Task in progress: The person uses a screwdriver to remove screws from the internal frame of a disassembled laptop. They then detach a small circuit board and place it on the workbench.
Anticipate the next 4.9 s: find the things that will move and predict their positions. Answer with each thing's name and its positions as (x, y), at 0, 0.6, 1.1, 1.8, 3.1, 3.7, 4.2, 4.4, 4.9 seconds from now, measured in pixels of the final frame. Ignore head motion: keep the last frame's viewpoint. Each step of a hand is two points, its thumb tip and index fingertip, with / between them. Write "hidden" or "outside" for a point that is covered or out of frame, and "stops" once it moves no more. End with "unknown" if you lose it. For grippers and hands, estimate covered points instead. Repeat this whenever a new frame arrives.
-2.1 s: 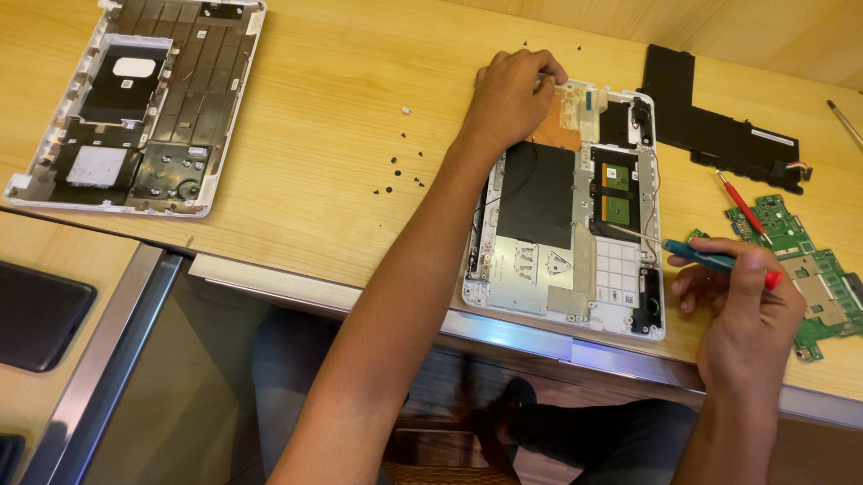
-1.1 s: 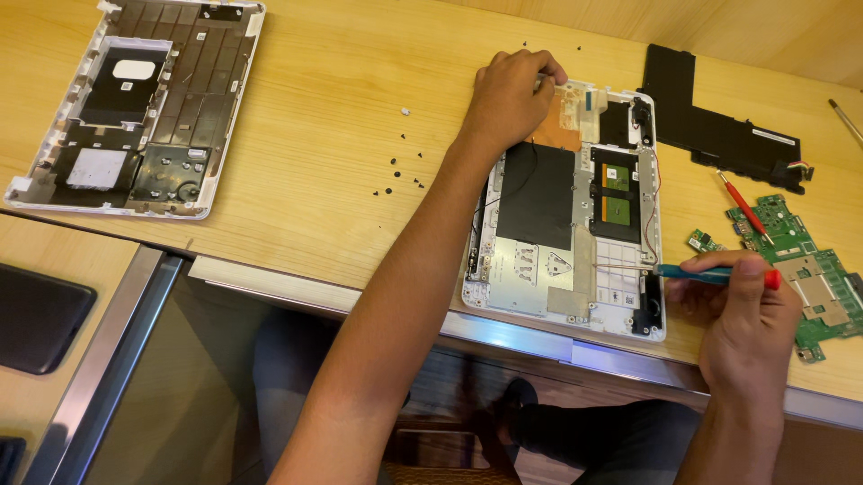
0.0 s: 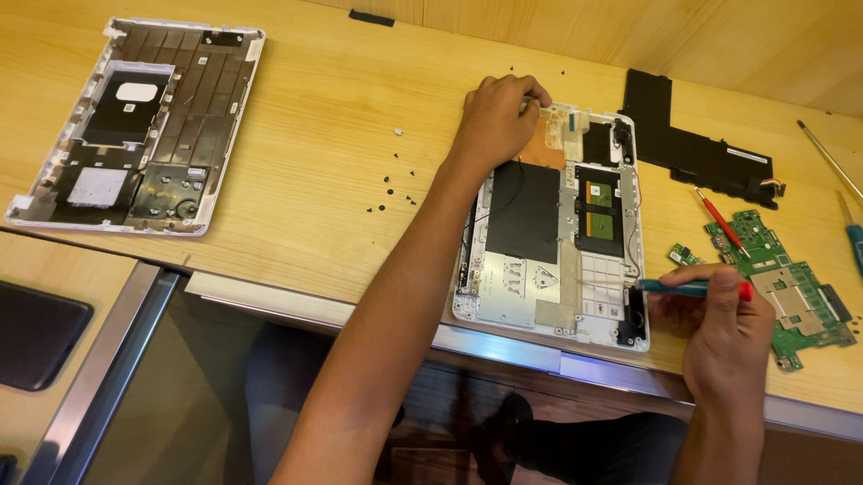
teal screwdriver with red cap: (678, 287) (682, 281) (678, 280) (680, 279) (668, 196) (684, 167) (686, 173) (696, 166) (688, 170)
right hand: (730, 267)/(672, 284) (727, 264)/(669, 276) (720, 261)/(665, 273) (726, 259)/(670, 273) (641, 168)/(630, 187) (699, 122)/(653, 158) (702, 128)/(660, 171) (712, 121)/(666, 167) (699, 127)/(659, 171)

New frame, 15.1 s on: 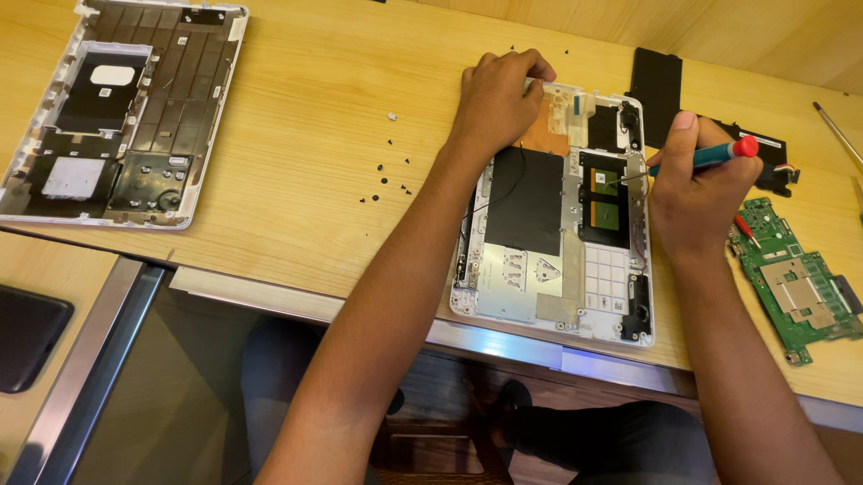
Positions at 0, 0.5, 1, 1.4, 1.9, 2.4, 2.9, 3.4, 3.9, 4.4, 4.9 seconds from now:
teal screwdriver with red cap: (690, 160) (728, 219) (769, 284) (724, 298) (663, 313) (657, 319) (645, 319) (644, 333) (651, 324) (646, 329) (656, 321)
small green circuit board: hidden (706, 252) (707, 268) (668, 280) (601, 307) (593, 322) (588, 320) (587, 319) (592, 323) (593, 327) (605, 326)
left hand: (534, 85)/(549, 81) (533, 82)/(549, 81) (533, 82)/(550, 81) (530, 84)/(549, 81) (531, 83)/(548, 83) (532, 83)/(550, 83) (532, 83)/(550, 82) (531, 83)/(550, 83) (508, 29)/(526, 60) (516, 33)/(533, 48) (523, 37)/(540, 61)
right hand: (690, 113)/(660, 169) outside/(804, 173) (724, 273)/(721, 274) (685, 283)/(678, 290) (619, 314)/(614, 316) (609, 326)/(608, 318) (607, 324)/(612, 311) (606, 347)/(598, 313) (610, 344)/(615, 323) (606, 354)/(610, 309) (616, 353)/(614, 319)

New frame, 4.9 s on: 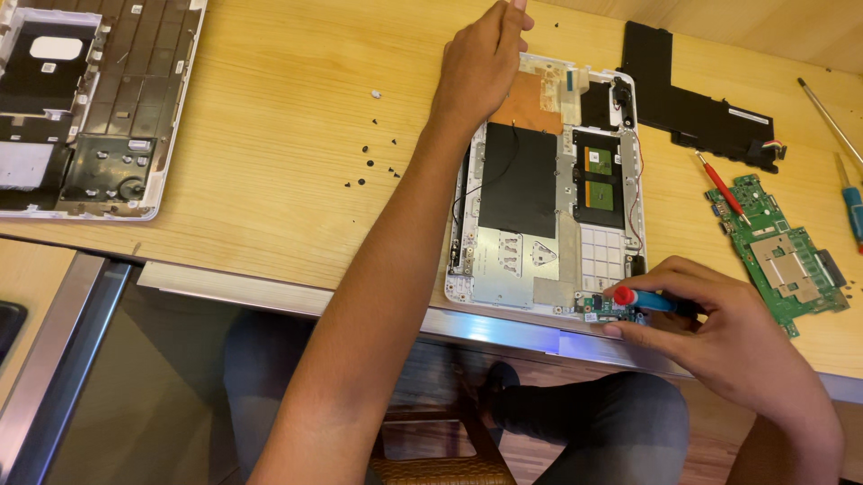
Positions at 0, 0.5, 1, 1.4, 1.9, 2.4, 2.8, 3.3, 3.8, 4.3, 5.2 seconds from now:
teal screwdriver with red cap: (653, 300) (669, 51) (630, 72) (633, 70) (631, 71) (635, 67) (642, 61) (642, 73) (644, 77) (642, 81) (659, 60)
small green circuit board: (601, 307) (621, 54) (601, 78) (598, 76) (597, 73) (597, 76) (601, 78) (607, 87) (605, 87) (599, 84) (614, 66)
left hand: (515, 5)/(531, 33) (518, 30)/(531, 37) (520, 35)/(534, 41) (522, 37)/(535, 44) (523, 37)/(536, 46) (524, 41)/(538, 49) (526, 50)/(537, 51) (530, 57)/(543, 53) stops
right hand: (613, 333)/(610, 300) (603, 83)/(617, 54) (587, 90)/(607, 59) (603, 83)/(609, 61) (594, 83)/(598, 66) (599, 70)/(598, 63) (612, 57)/(608, 56) (608, 73)/(612, 91) (605, 84)/(606, 90) (603, 86)/(612, 84) (625, 63)/(638, 61)

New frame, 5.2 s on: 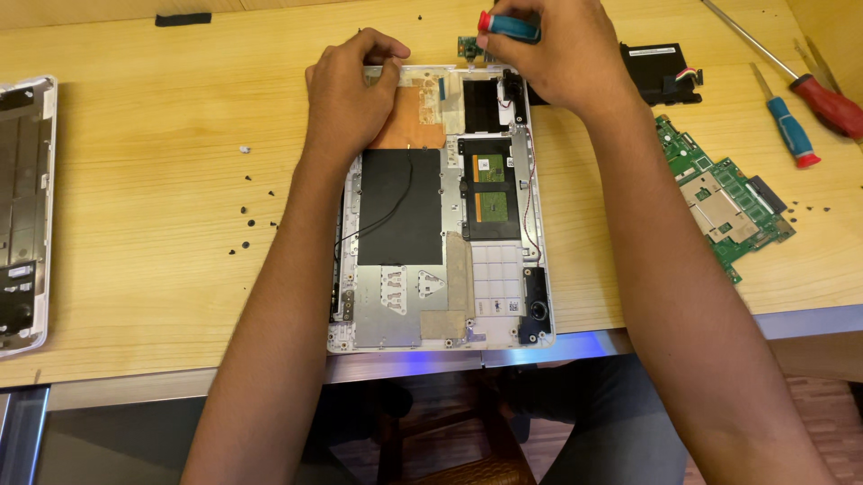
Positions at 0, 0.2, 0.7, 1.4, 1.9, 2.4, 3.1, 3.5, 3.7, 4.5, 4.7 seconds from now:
teal screwdriver with red cap: (515, 28) (506, 58) stops
small green circuit board: (473, 48) (470, 74) (470, 76) (480, 71) (475, 75) (467, 76) (466, 71) (471, 71) (471, 70) (462, 68) (470, 71)
right hand: (482, 42)/(496, 36) (472, 78)/(480, 66) (466, 82)/(480, 68) (470, 89)/(482, 60) (483, 83)/(484, 61) (472, 84)/(473, 58) (465, 79)/(471, 58) (480, 80)/(479, 61) (479, 62)/(477, 61) (472, 72)/(483, 59) (483, 68)/(483, 60)

